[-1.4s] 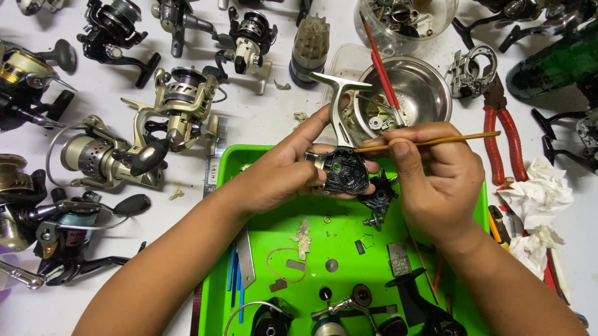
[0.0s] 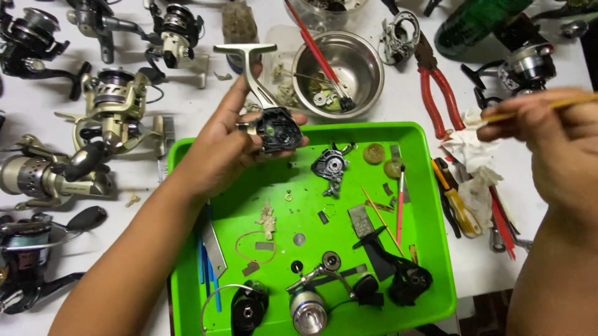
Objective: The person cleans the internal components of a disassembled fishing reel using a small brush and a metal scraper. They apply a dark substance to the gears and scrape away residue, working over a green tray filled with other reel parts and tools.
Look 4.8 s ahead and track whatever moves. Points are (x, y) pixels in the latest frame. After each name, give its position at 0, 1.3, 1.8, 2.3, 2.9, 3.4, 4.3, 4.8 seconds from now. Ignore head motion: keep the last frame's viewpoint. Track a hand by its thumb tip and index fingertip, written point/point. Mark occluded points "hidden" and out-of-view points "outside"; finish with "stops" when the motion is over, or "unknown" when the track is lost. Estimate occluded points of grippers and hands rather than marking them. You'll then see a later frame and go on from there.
open black reel body with silver foot: (273, 121) (215, 79) (216, 81) (214, 76) (213, 76) (220, 78) (227, 90) (227, 94)
thin wooden stick tool: (542, 106) hidden (255, 50) (274, 42) (279, 35) (300, 112) (339, 253) (339, 253)
left hand: (259, 140)/(253, 64) (214, 103)/(166, 34) (217, 111)/(164, 35) (210, 108)/(160, 34) (210, 102)/(158, 33) (214, 109)/(165, 38) (214, 109)/(190, 57) (213, 106)/(196, 70)
right hand: (531, 106)/(509, 106) (272, 89)/(277, 79) (267, 73)/(277, 66) (275, 71)/(273, 69) (276, 50)/(276, 54) (382, 196)/(395, 194) (450, 196)/(447, 181) (461, 206)/(462, 188)

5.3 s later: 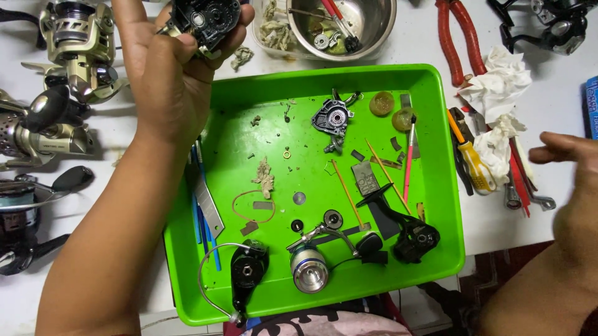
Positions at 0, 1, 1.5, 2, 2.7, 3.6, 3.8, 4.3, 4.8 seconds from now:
open black reel body with silver foot: (206, 19) (201, 15) (191, 23) (179, 32) (181, 21) (283, 63) (291, 81) (291, 73) (291, 72)
flat metal scraper blade: (208, 203) (208, 203) (208, 203) (193, 172) (253, 186) (411, 41) (337, 77) (318, 101) (317, 99)
left hand: (193, 43)/outside (182, 38)/outside unknown
right hand: (592, 154)/(552, 135) (460, 120)/(463, 112) (214, 216)/(228, 210) (192, 214)/(207, 216) (251, 201)/(247, 200) (405, 26)/(424, 28) (365, 60)/(358, 64) (335, 107)/(326, 100) (335, 106)/(325, 97)

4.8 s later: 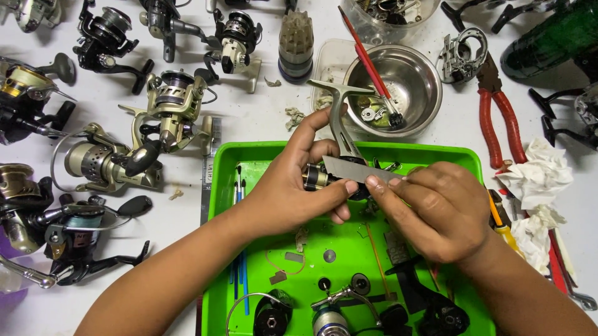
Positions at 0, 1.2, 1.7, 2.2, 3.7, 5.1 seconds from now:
flat metal scraper blade: (363, 174) (359, 172) (360, 171) (376, 175) (372, 170) (367, 185)
left hand: (353, 183)/(339, 113) (354, 185)/(344, 116) (354, 185)/(341, 114) (355, 185)/(338, 106) (347, 172)/(336, 114) (352, 191)/(348, 118)
right hand: (381, 189)/(374, 181) (377, 191)/(368, 178) (375, 190)/(369, 178) (395, 187)/(382, 181) (380, 183)/(376, 179) (371, 189)/(371, 193)

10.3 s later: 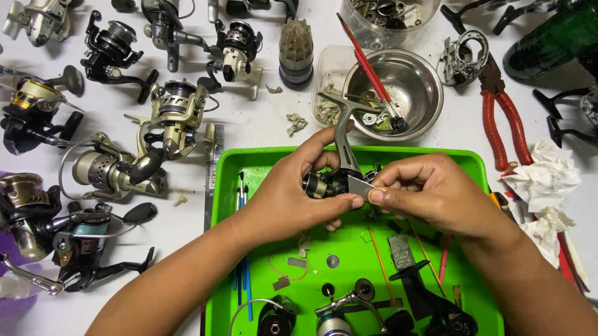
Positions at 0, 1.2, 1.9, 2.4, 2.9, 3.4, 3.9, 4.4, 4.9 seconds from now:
open black reel body with silver foot: (344, 168) (346, 170) (345, 170) (345, 168) (337, 160) (328, 149) (229, 109) (162, 139) (211, 157)
flat metal scraper blade: (367, 190) (369, 190) (368, 190) (369, 190) (382, 176) (379, 178) (301, 197) (255, 193) (287, 176)
left hand: (358, 201)/(347, 127) (360, 200)/(352, 128) (361, 200)/(355, 134) (361, 198)/(353, 131) (354, 188)/(338, 114) (341, 172)/(319, 98) (220, 114)/(205, 65) (144, 151)/(131, 88) (254, 205)/(169, 103)
right hand: (372, 195)/(372, 201) (373, 196)/(371, 198) (373, 195)/(371, 201) (372, 194)/(370, 198) (378, 177)/(376, 176) (376, 180)/(376, 176) (297, 201)/(300, 195) (260, 197)/(257, 193) (288, 180)/(292, 171)

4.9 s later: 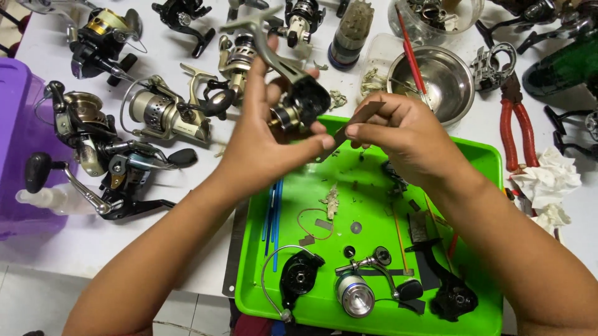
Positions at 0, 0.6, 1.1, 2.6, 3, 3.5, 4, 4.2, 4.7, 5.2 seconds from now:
open black reel body with silver foot: (301, 93) (337, 105) (317, 60) (399, 143) (396, 131) (388, 136) (353, 138) (351, 142) (349, 154) (349, 154)
flat metal scraper blade: (348, 131) (372, 135) (307, 190) hidden hidden hidden hidden hidden hidden hidden
small soiled tissue scrap: (331, 202) (331, 202) (331, 202) (331, 202) (331, 202) (331, 202) (332, 208) (348, 209) (370, 158) hidden
left hand: (330, 142)/(274, 40) (349, 143)/(318, 63) (322, 55)/(313, 30) (413, 121)/(413, 107) (418, 116)/(400, 92) (399, 117)/(399, 95) (351, 112)/(356, 110) (352, 116)/(362, 114) (352, 126)/(364, 130) (351, 130)/(363, 122)
right hand: (348, 134)/(352, 127) (376, 127)/(371, 125) (320, 166)/(322, 171) (424, 147)/(405, 131) (438, 150)/(449, 138) (440, 201)/(432, 184) (343, 199)/(343, 195) (360, 204)/(365, 202) (380, 156)/(374, 151) (366, 146)/(362, 139)

